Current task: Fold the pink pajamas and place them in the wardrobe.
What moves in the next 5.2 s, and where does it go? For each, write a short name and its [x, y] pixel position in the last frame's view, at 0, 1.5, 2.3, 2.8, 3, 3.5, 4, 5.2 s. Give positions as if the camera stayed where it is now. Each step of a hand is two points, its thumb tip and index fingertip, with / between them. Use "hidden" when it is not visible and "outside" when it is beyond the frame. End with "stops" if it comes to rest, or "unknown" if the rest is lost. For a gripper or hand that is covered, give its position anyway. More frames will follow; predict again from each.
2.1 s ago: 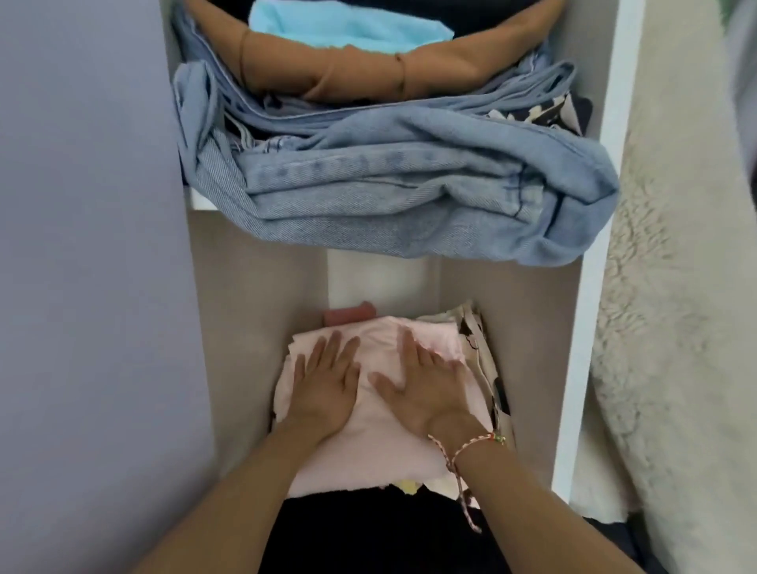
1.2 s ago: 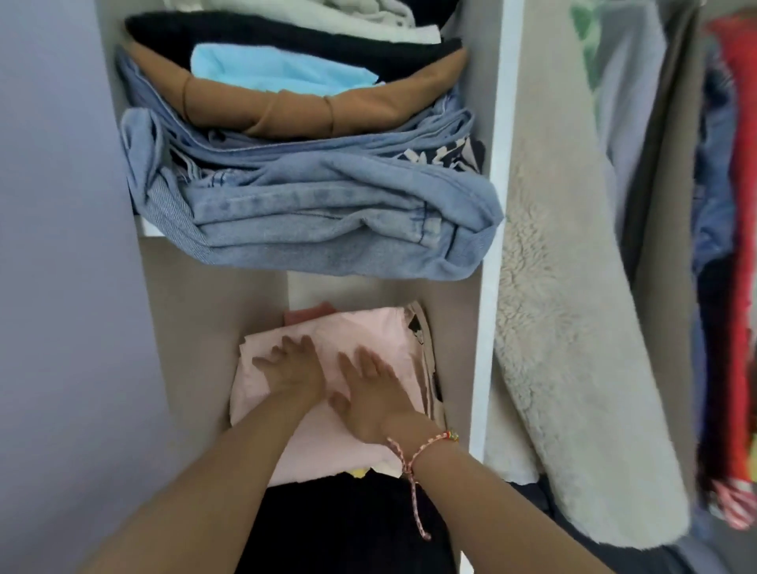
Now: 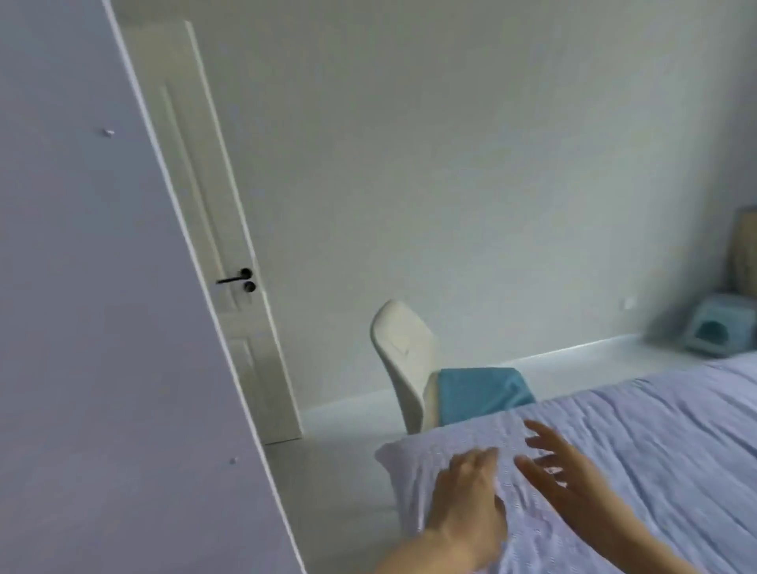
left hand: [492, 478]/[500, 435] outside outside outside outside outside outside outside
right hand: [534, 476]/[518, 422] outside outside outside outside outside unknown

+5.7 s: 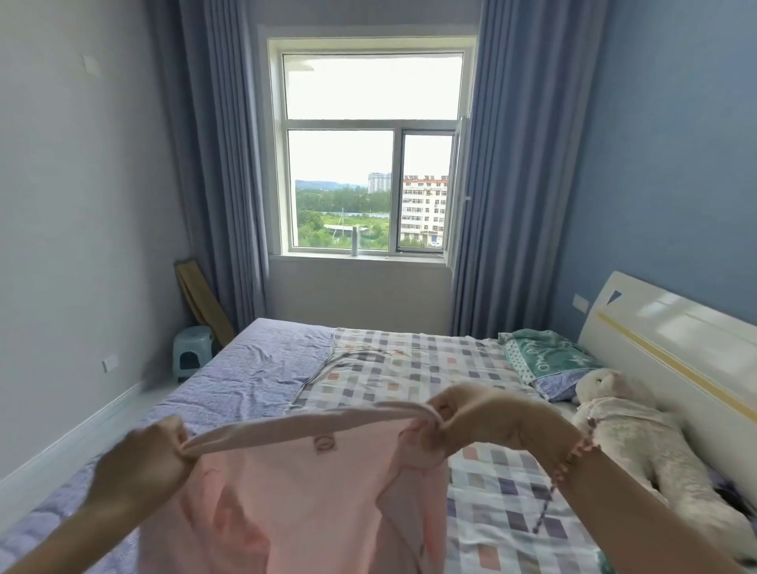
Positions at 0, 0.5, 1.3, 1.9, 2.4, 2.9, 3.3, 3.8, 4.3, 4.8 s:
pink button-up pajama shirt: [302, 503] [320, 513] [317, 573] [318, 573] [319, 570] [319, 573] outside outside outside outside
left hand: [212, 432]/[186, 451] [231, 426]/[234, 418] [316, 534]/[300, 535] outside/[309, 572] [318, 547]/[318, 560] [315, 549]/[321, 560] [323, 554]/[322, 559] [317, 554]/[316, 558] outside outside
right hand: [431, 455]/[418, 441] [371, 395]/[376, 413] [333, 546]/[331, 550] [319, 551]/[321, 553] [323, 552]/[320, 550] [321, 552]/[321, 550] [324, 551]/[320, 553] [324, 551]/[323, 553] outside outside

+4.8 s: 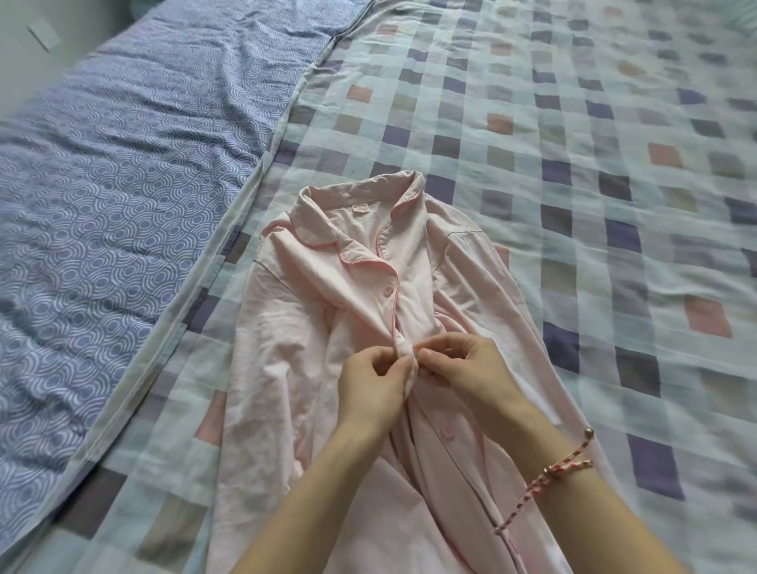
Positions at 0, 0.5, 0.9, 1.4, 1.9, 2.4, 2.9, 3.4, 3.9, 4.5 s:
pink button-up pajama shirt: [396, 379] [408, 393] [412, 397] [412, 392] [406, 390] [407, 391] [407, 390] [406, 387] [409, 394] [406, 415]
left hand: [412, 354]/[416, 371] [417, 362]/[433, 374] [429, 369]/[434, 367] [429, 363]/[429, 369] [422, 352]/[432, 363] [429, 362]/[442, 364] [427, 360]/[434, 363] [412, 362]/[421, 367] [437, 412]/[440, 404] [357, 422]/[348, 408]
right hand: [416, 356]/[411, 355] [429, 360]/[427, 363] [433, 363]/[436, 366] [429, 366]/[429, 369] [428, 356]/[430, 360] [429, 350]/[430, 355] [425, 359]/[429, 361] [424, 348]/[428, 357] [443, 402]/[440, 406] [438, 442]/[438, 450]

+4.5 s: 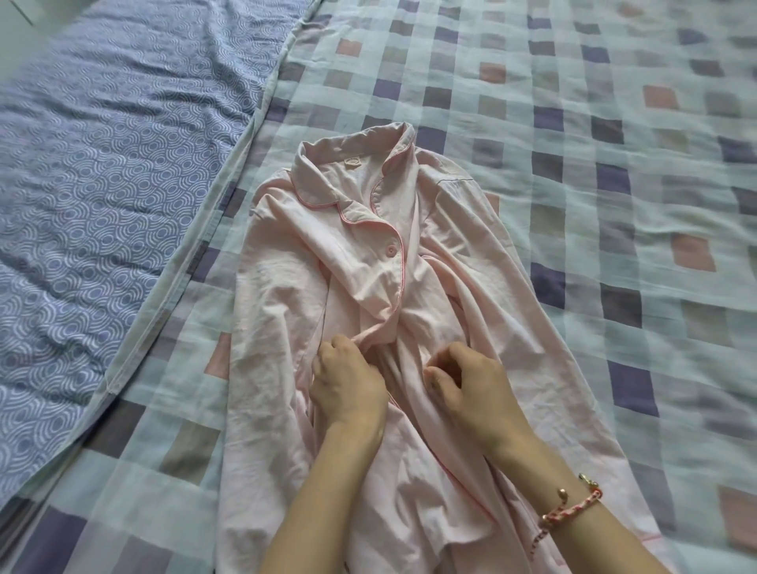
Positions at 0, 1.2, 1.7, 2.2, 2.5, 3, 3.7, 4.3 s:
pink button-up pajama shirt: [396, 346] [400, 363] [396, 363] [397, 360] [400, 360] [409, 365] [398, 402] [394, 391]
left hand: [351, 355]/[343, 344] [420, 406]/[429, 399] [414, 390]/[432, 391] [429, 389]/[436, 395] [400, 377]/[403, 383] outside/[413, 533] outside [395, 499]/[397, 525]
right hand: [426, 367]/[425, 373] [430, 394]/[433, 395] [432, 385]/[429, 389] [436, 377]/[435, 387] [468, 378]/[462, 393] [512, 491]/[512, 498] outside/[462, 570] [421, 508]/[429, 520]

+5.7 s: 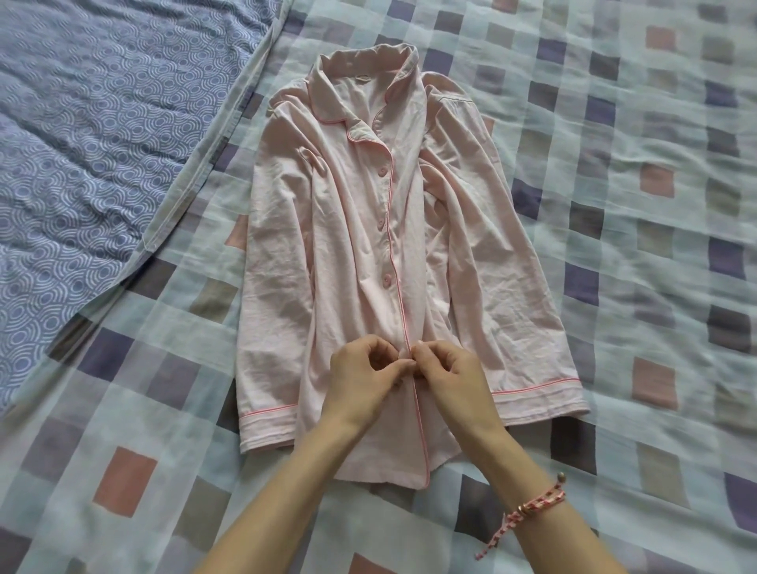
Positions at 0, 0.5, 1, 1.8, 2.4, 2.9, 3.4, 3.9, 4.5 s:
pink button-up pajama shirt: [388, 263] [387, 262] [384, 266] [378, 263] [377, 265] [392, 253] [394, 251] [379, 306] [375, 283]
left hand: [412, 361]/[403, 363] [403, 346]/[409, 356] [289, 347]/[247, 330] [291, 427]/[292, 367] [331, 398]/[335, 367] [323, 403]/[339, 389] [325, 392]/[330, 356] [236, 449]/[244, 418] [288, 203]/[305, 190]
right hand: [408, 347]/[398, 355] [418, 343]/[416, 348] [509, 346]/[539, 323] [438, 403]/[451, 338] [439, 370]/[439, 362] [604, 347]/[596, 348] [564, 325]/[557, 329] [568, 434]/[556, 416] [441, 231]/[425, 228]

